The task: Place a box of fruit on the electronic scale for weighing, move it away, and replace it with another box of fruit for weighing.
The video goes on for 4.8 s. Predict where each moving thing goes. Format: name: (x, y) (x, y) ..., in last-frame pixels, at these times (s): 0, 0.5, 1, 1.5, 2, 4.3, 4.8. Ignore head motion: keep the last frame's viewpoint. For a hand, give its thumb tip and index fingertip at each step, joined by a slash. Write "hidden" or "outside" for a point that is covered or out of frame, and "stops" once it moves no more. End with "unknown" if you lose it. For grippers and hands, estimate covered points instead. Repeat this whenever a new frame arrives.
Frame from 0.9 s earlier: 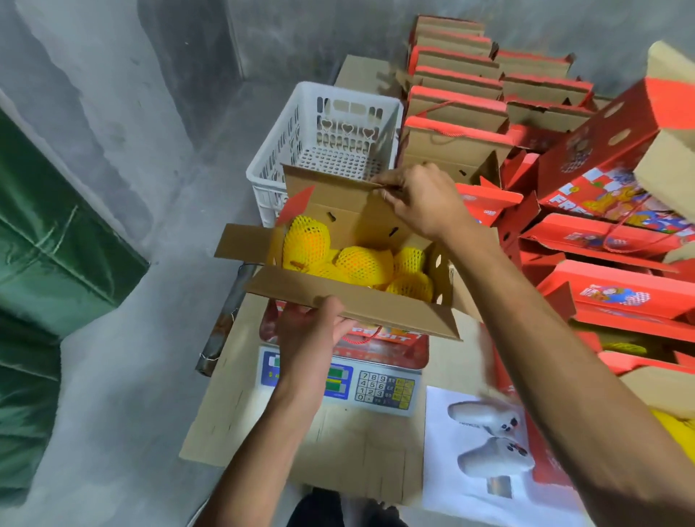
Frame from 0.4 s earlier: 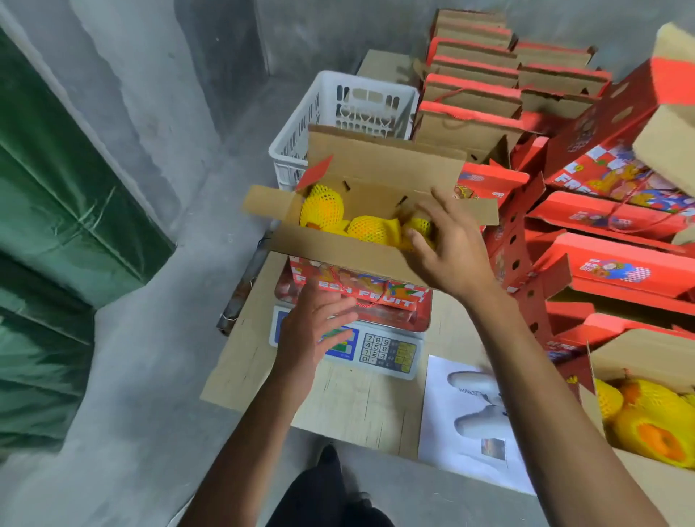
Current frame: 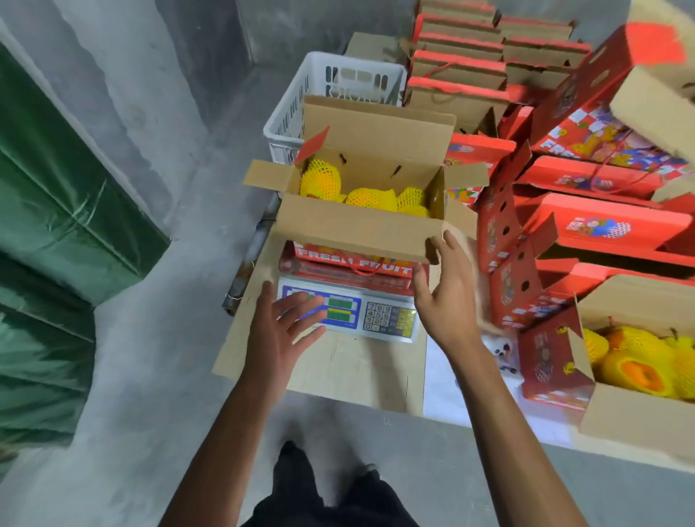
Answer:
left hand: (272, 284)/(304, 300) (213, 285)/(253, 286) (217, 284)/(253, 280) (235, 254)/(263, 248) (256, 176)/(283, 187) unknown
right hand: (422, 268)/(433, 244) (412, 306)/(415, 298) (424, 302)/(416, 293) (437, 274)/(434, 259) (459, 224)/(424, 216) unknown

